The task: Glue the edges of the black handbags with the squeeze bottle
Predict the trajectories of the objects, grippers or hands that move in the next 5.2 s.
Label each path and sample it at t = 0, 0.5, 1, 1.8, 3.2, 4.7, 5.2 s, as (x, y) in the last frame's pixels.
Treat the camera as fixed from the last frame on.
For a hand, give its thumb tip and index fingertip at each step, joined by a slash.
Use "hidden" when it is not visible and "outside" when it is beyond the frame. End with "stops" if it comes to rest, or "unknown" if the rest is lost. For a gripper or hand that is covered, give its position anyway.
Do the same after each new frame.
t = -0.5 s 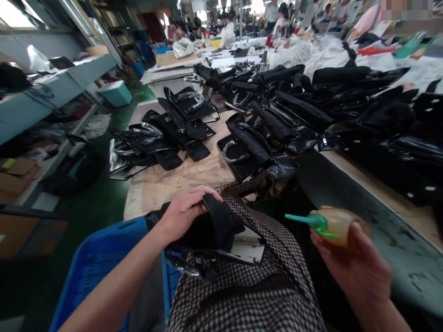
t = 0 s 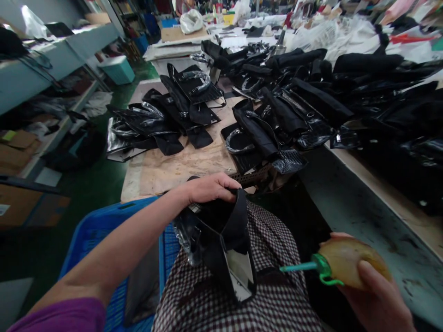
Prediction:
amber squeeze bottle with green nozzle: (348, 263) (313, 247) (301, 235) (304, 251) (303, 251) (307, 248) (307, 242)
black handbag with wrapped handles: (216, 238) (221, 237) (222, 239) (223, 239) (223, 239) (205, 243) (202, 252)
left hand: (238, 203)/(243, 207) (244, 200)/(247, 199) (246, 203)/(250, 203) (246, 203)/(249, 202) (245, 203)/(248, 201) (214, 215)/(222, 222) (216, 230)/(227, 238)
right hand: (351, 255)/(336, 236) (311, 248)/(315, 227) (298, 241)/(304, 219) (300, 257)/(301, 233) (299, 253)/(301, 231) (306, 250)/(311, 233) (304, 244)/(309, 229)

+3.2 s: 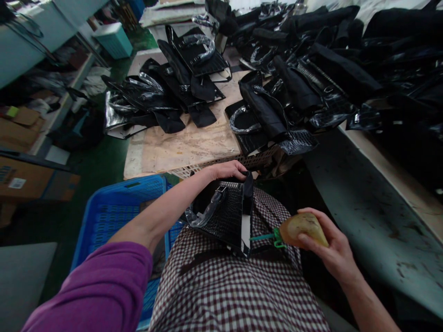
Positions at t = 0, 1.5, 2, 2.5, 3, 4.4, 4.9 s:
amber squeeze bottle with green nozzle: (302, 231) (306, 229) (306, 224) (298, 223) (296, 227) (299, 228) (301, 233)
black handbag with wrapped handles: (223, 217) (204, 217) (201, 226) (197, 233) (196, 239) stops
left hand: (247, 184)/(250, 183) (214, 191)/(223, 199) (216, 206)/(226, 214) (212, 215)/(224, 222) (212, 223)/(223, 231) stops
right hand: (298, 233)/(301, 213) (305, 230)/(312, 215) (303, 225)/(310, 212) (298, 224)/(303, 211) (295, 222)/(297, 214) (298, 224)/(303, 218) (299, 230)/(303, 222)

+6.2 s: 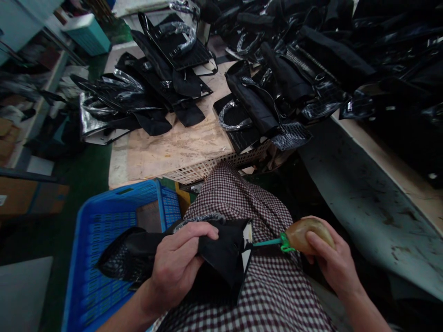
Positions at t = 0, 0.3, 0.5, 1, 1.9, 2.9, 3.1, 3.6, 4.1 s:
amber squeeze bottle with green nozzle: (307, 235) (303, 238) (304, 239) (308, 249) (304, 242) (306, 244) (305, 244) (305, 256) (302, 247)
right hand: (306, 233)/(305, 222) (299, 235)/(302, 223) (299, 235)/(303, 224) (305, 242)/(305, 230) (300, 237)/(304, 229) (304, 238)/(306, 229) (300, 239)/(302, 231) (304, 248)/(300, 236) (299, 241)/(302, 233)

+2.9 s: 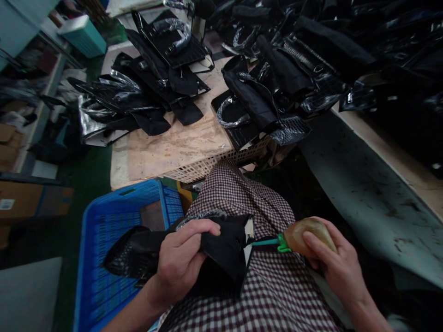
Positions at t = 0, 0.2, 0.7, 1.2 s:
amber squeeze bottle with green nozzle: (307, 238) (306, 238) (306, 250) (303, 241)
right hand: (305, 232)/(307, 224) (301, 233)/(303, 225) (304, 242)/(301, 230) (300, 235)/(303, 227)

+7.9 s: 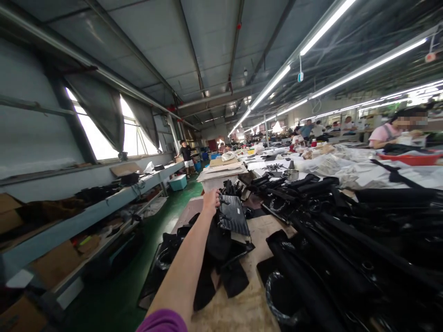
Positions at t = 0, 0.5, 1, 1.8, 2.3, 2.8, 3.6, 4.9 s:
black handbag with wrapped handles: (230, 216) outside hidden hidden hidden outside outside outside
left hand: (222, 185)/(222, 189) outside unknown

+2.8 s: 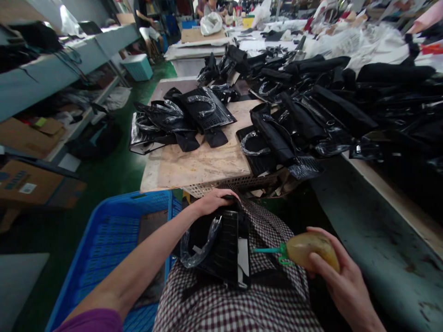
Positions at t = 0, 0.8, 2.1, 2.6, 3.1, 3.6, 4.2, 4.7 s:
amber squeeze bottle with green nozzle: (309, 252) (296, 245) (301, 261) (294, 243) (299, 255) (300, 261) (323, 251) (285, 235)
black handbag with wrapped handles: (216, 244) (217, 246) (216, 245) (216, 246) (216, 246) (216, 246) (204, 227) (199, 234)
left hand: (235, 204)/(240, 203) (237, 205)/(242, 205) (236, 206)/(240, 204) (236, 206)/(240, 205) (237, 206)/(241, 204) (236, 206)/(241, 205) (208, 218)/(221, 220) (208, 231)/(221, 231)
right hand: (310, 250)/(310, 230) (295, 248)/(296, 227) (300, 259)/(301, 244) (292, 246)/(298, 227) (297, 256)/(298, 235) (297, 263)/(297, 242) (324, 248)/(322, 234) (283, 236)/(289, 224)

